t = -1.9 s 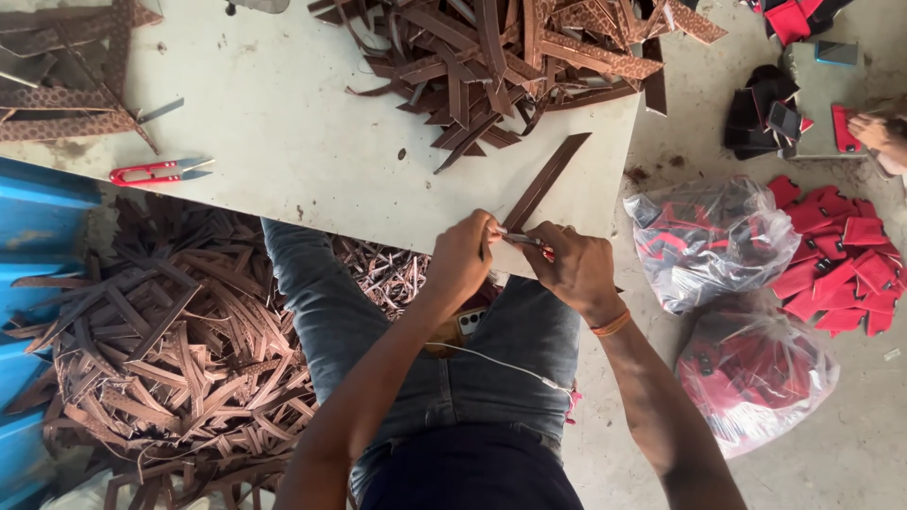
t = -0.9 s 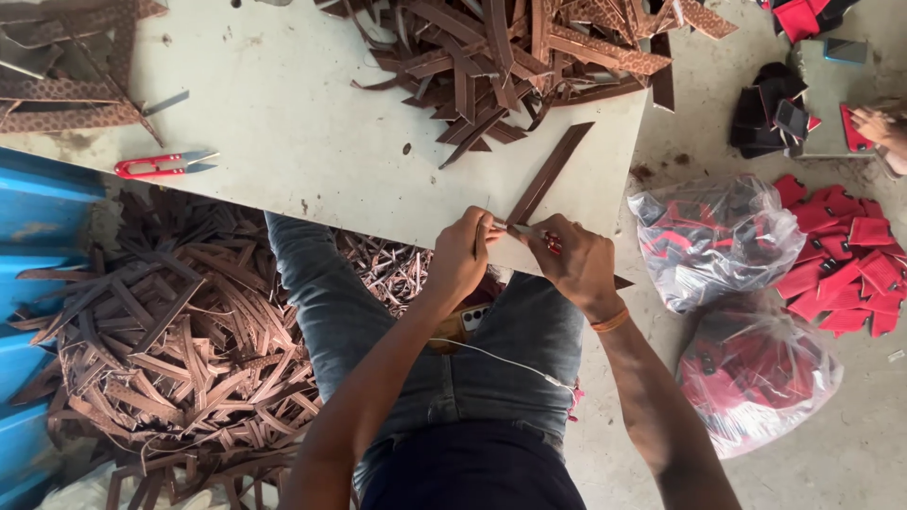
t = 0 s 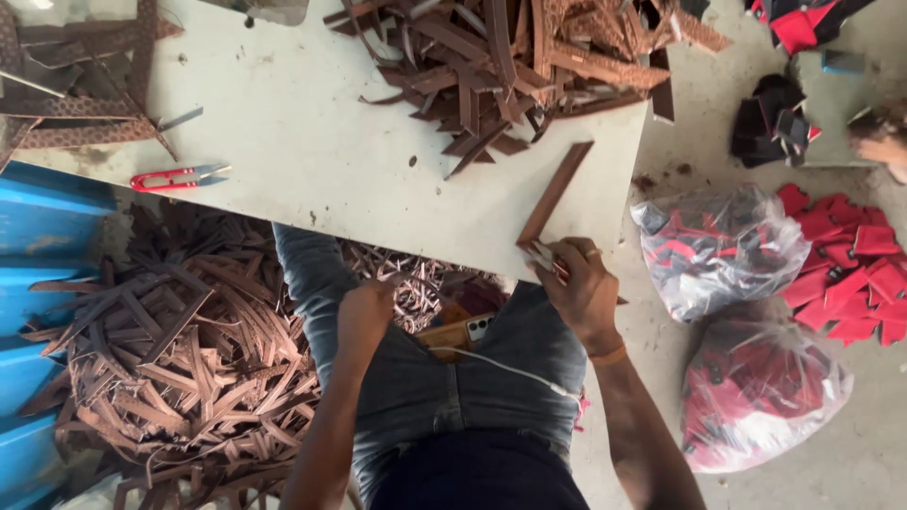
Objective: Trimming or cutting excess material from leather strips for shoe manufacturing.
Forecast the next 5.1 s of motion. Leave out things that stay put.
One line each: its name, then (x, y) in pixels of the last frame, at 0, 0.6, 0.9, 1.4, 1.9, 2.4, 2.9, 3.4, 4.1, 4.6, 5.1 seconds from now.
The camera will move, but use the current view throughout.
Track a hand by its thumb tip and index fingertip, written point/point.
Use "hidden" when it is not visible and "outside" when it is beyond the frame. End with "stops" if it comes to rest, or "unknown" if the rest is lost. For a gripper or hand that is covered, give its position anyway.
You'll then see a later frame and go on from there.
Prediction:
red-handled thread snips: (546, 258) (579, 264) (607, 239) (596, 249) (674, 258) (565, 267) (588, 229) (580, 217) (556, 246) (548, 235) (550, 242)
brown L-shaped leather strip: (536, 229) (175, 332) (144, 311) stops
brown L-shaped leather strip: hidden hidden hidden outside (561, 157) (539, 213) stops
left hand: (398, 277)/(392, 294) (244, 309)/(257, 305) (314, 266)/(328, 265) outside (581, 145)/(580, 139) (523, 218)/(522, 197) (542, 239)/(536, 229) (538, 239)/(537, 224) (529, 234)/(528, 221) (530, 236)/(527, 223) (525, 222)/(523, 227)
right hand: (536, 264)/(551, 246) (564, 260)/(556, 239) (599, 232)/(570, 230) (587, 241)/(562, 237) (686, 252)/(644, 239) (568, 268)/(570, 251) (574, 228)/(586, 223) (561, 229)/(555, 233) (555, 247)/(560, 229) (549, 240)/(545, 230) (554, 246)/(554, 231)

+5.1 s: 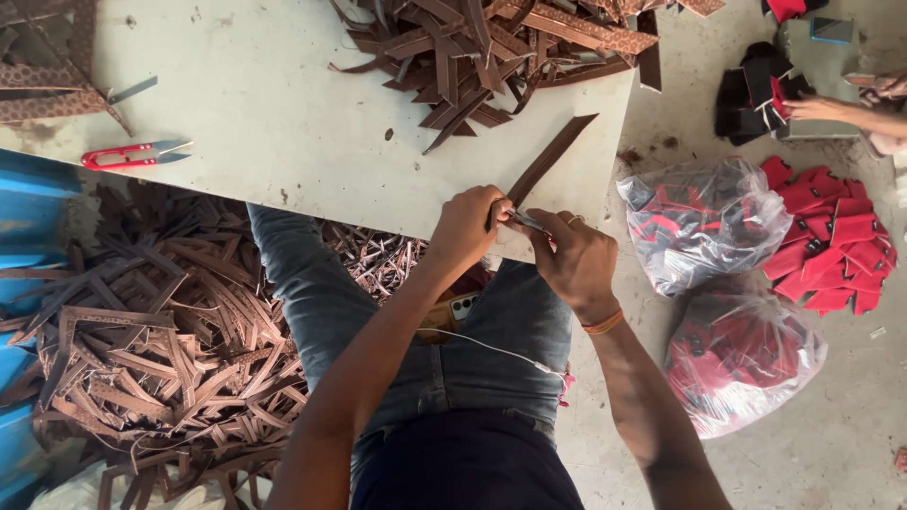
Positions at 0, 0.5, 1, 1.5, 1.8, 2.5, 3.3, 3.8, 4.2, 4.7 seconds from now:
left hand: (504, 203)/(502, 208) (500, 202)/(500, 210) (502, 212)/(503, 210) (493, 212)/(496, 208) (499, 214)/(501, 211) (495, 203)/(492, 208) (507, 234)/(508, 220) (493, 205)/(494, 208) (489, 206)/(492, 207) (487, 211)/(486, 210)
right hand: (534, 228)/(534, 212) (536, 226)/(536, 214) (534, 224)/(531, 211) (539, 229)/(536, 214) (526, 229)/(522, 218) (528, 229)/(524, 218) (522, 226)/(527, 217) (528, 229)/(533, 214) (521, 221)/(526, 213) (514, 230)/(517, 222)

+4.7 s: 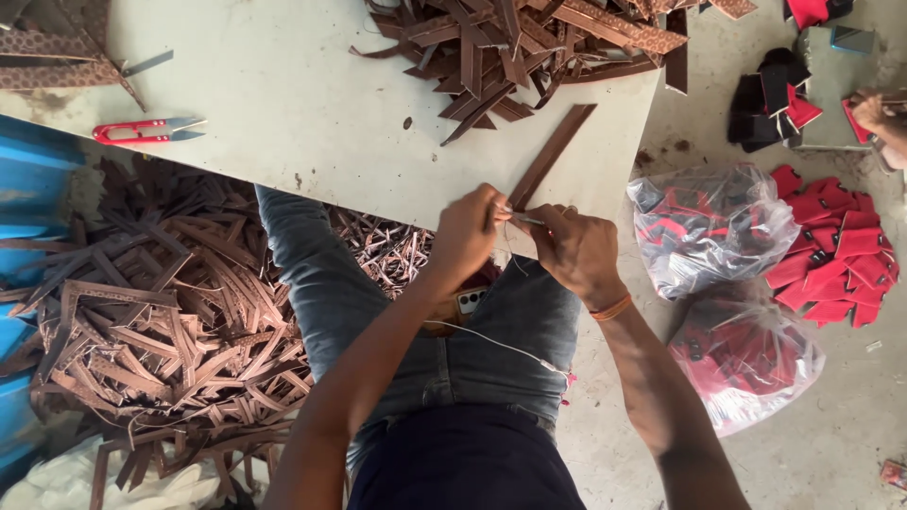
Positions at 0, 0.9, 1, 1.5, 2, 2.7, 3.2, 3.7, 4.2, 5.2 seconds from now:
red-handled thread snips: (527, 218) (527, 215) (525, 217) (523, 218) (535, 215) (516, 237) (603, 208) (601, 230) (614, 227) (568, 229)
brown L-shaped leather strip: (522, 195) (516, 195) (516, 194) (515, 195) (521, 191) (495, 249) (237, 268) hidden hidden (115, 304)
brown L-shaped leather strip: hidden hidden hidden hidden hidden hidden hidden outside (569, 10) (537, 199)
left hand: (500, 203)/(498, 203) (485, 195)/(483, 203) (483, 197)/(484, 202) (475, 188)/(482, 200) (387, 230)/(400, 227) (479, 249)/(475, 253) (284, 294)/(264, 290) outside (586, 56)/(571, 52) (536, 210)/(564, 187)
right hand: (528, 224)/(531, 216) (530, 218)/(537, 211) (526, 223)/(536, 210) (522, 224)/(531, 209) (522, 217)/(537, 201) (504, 237)/(512, 222) (578, 203)/(575, 204) (578, 217)/(573, 219) (609, 211)/(601, 211) (556, 223)/(571, 222)

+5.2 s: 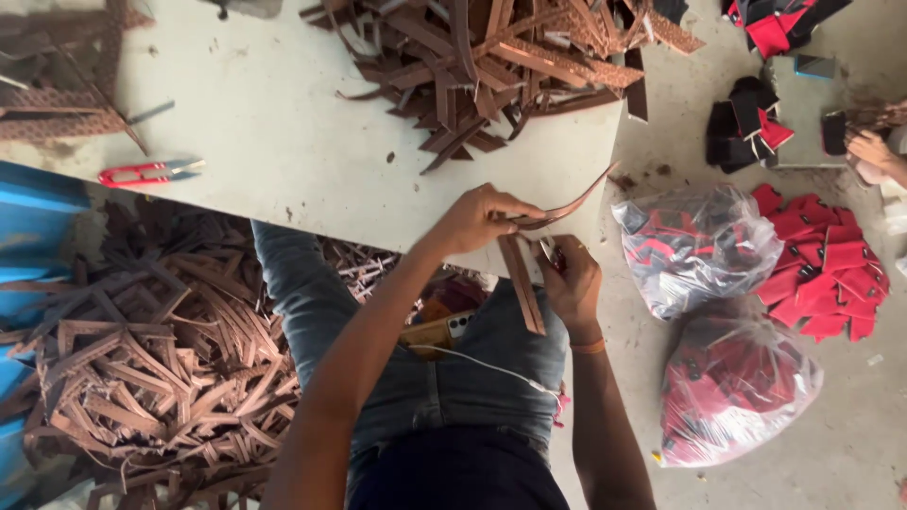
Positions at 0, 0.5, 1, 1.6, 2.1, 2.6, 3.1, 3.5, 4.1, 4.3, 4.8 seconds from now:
red-handled thread snips: (548, 254) (564, 243) (560, 243) (566, 247) (550, 246) (533, 242) (522, 235) (526, 237) (515, 235) (526, 244) (528, 240)
brown L-shaped leather strip: (517, 227) (518, 222) (510, 214) (507, 213) (511, 211) (512, 210) (515, 204) (509, 209) stops
left hand: (517, 237)/(542, 214) (498, 243)/(518, 220) (512, 241)/(503, 196) (509, 239)/(500, 224) (493, 225)/(498, 219) (501, 223)/(501, 224) (503, 239)/(506, 225) (496, 218)/(496, 224) (502, 259)/(504, 234) (495, 230)/(491, 227) (503, 232)/(497, 225)
right hand: (537, 248)/(551, 246) (545, 238)/(559, 242) (545, 239)/(563, 246) (540, 243)/(535, 251) (529, 246)/(542, 223) (531, 244)/(534, 223) (525, 237)/(525, 234) (524, 242)/(532, 229) (520, 236)/(524, 234) (519, 245)/(529, 242) (522, 241)/(536, 241)

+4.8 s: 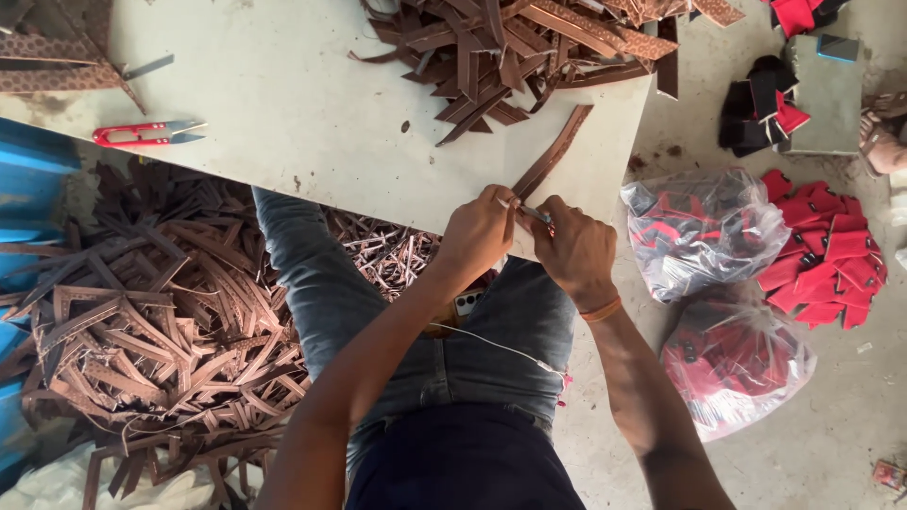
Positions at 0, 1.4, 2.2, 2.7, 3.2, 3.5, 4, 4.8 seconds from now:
red-handled thread snips: (539, 217) (535, 217) (535, 216) (538, 214) (528, 209) (532, 213) (527, 210) (518, 207)
left hand: (513, 207)/(506, 200) (502, 197)/(495, 204) (497, 202)/(491, 205) (495, 191)/(492, 203) (492, 204)/(493, 203) (501, 194)/(498, 190) (479, 204)/(481, 178) (485, 205)/(480, 181)
right hand: (532, 218)/(547, 218) (530, 220)/(542, 219) (530, 218)/(546, 210) (531, 219)/(544, 212) (523, 211)/(537, 208) (522, 214)/(542, 205) (518, 211)/(538, 209) (511, 210)/(527, 196)

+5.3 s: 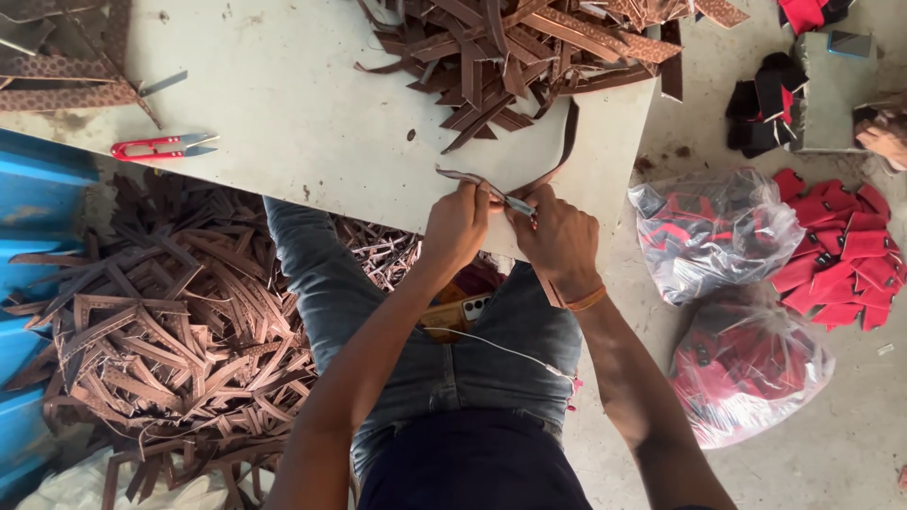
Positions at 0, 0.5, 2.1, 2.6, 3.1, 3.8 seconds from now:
red-handled thread snips: (520, 207) (541, 216) (556, 224) (569, 218) (566, 215) (560, 225)
left hand: (489, 199)/(483, 189) (349, 229)/(367, 223) (695, 452)/(702, 458) (513, 394)/(521, 393) outside (451, 299)/(445, 277)
right hand: (512, 209)/(533, 203) (530, 216)/(551, 214) (536, 226)/(539, 210) (545, 218)/(547, 205) (542, 215)/(544, 205) (541, 227)/(543, 215)

